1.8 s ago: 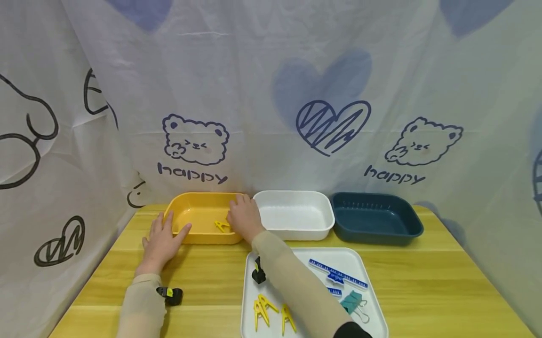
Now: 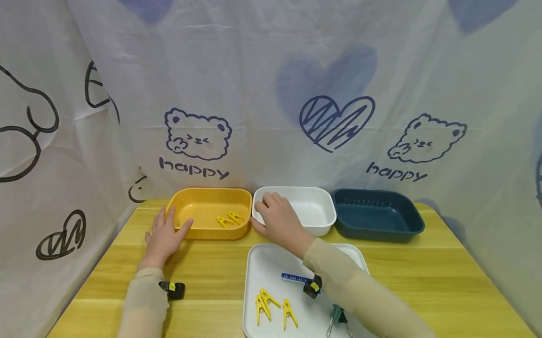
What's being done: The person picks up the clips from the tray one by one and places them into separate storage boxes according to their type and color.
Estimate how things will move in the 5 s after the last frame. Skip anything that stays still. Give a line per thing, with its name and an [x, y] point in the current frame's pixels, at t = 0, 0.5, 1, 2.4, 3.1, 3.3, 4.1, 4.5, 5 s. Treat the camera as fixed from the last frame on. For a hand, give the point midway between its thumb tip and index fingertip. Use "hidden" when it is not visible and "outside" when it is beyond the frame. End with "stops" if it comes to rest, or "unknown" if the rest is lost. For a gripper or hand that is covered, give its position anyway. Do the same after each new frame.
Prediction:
yellow clothespin: [288, 312] [288, 312] [288, 312] [288, 312] [290, 312] [291, 309] [297, 289] [295, 284] [286, 267]
right hand: [254, 213] [265, 226] [272, 249] [283, 301] [289, 300] [290, 298] [296, 281] [295, 276] [288, 261]

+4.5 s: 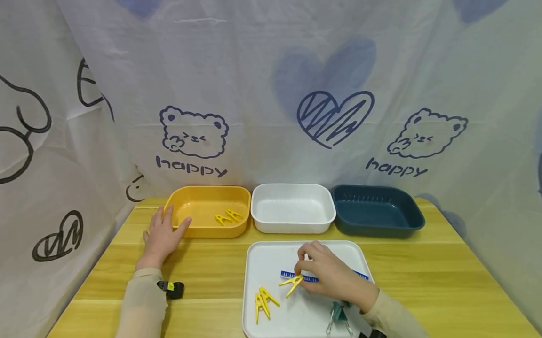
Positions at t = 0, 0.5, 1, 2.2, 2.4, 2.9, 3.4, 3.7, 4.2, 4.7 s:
yellow clothespin: [294, 283] [285, 266] [271, 243] [241, 210] [239, 208] [230, 209] [224, 214] [218, 215] [214, 216] [211, 219]
right hand: [294, 274] [286, 259] [274, 240] [246, 211] [244, 209] [235, 210] [228, 214] [224, 215] [221, 216] [218, 218]

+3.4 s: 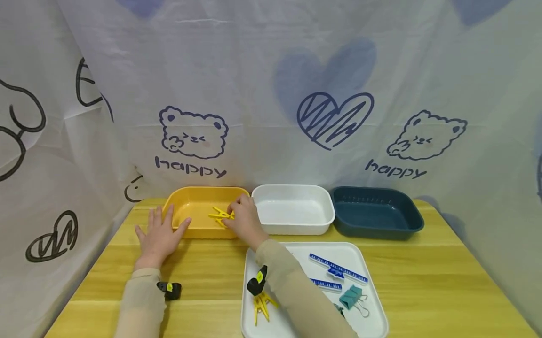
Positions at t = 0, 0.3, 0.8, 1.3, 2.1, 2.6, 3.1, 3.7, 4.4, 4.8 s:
yellow clothespin: [223, 215] [217, 216] [213, 217] [210, 220] stops
right hand: [227, 215] [223, 216] [220, 217] [217, 219] [217, 221] [216, 220] [215, 217] [213, 213] [216, 211] [224, 210]

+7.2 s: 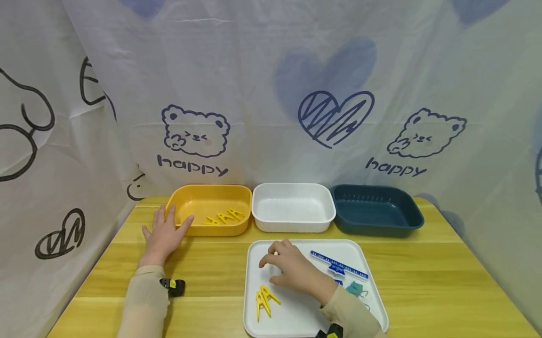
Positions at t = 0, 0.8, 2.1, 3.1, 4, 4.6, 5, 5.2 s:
yellow clothespin: [268, 294] [268, 294] [276, 291] [279, 268] [259, 246] [245, 232] [238, 222] [235, 219]
right hand: [263, 268] [265, 285] [277, 283] [280, 264] [261, 246] [247, 233] [242, 225] [238, 221]

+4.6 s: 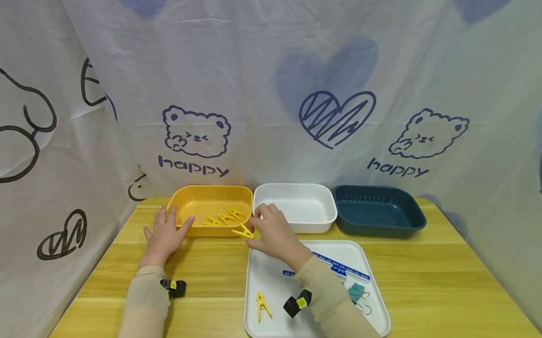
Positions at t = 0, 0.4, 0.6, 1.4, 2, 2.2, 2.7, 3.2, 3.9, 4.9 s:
yellow clothespin: [246, 233] [239, 223] [236, 220] [224, 213] [214, 207] [214, 205] [212, 206] [210, 209] [210, 211] [209, 214]
right hand: [248, 234] [243, 226] [239, 222] [227, 215] [218, 210] [217, 208] [216, 209] stops

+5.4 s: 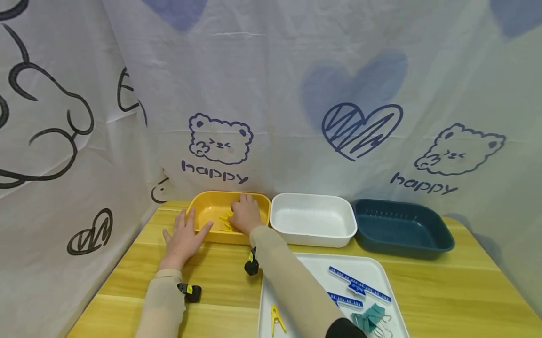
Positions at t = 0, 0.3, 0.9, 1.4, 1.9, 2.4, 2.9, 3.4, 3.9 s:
right hand: [232, 213] [232, 213] [234, 213] [239, 217] [248, 222] [254, 233] [260, 248] [268, 262] [270, 277]

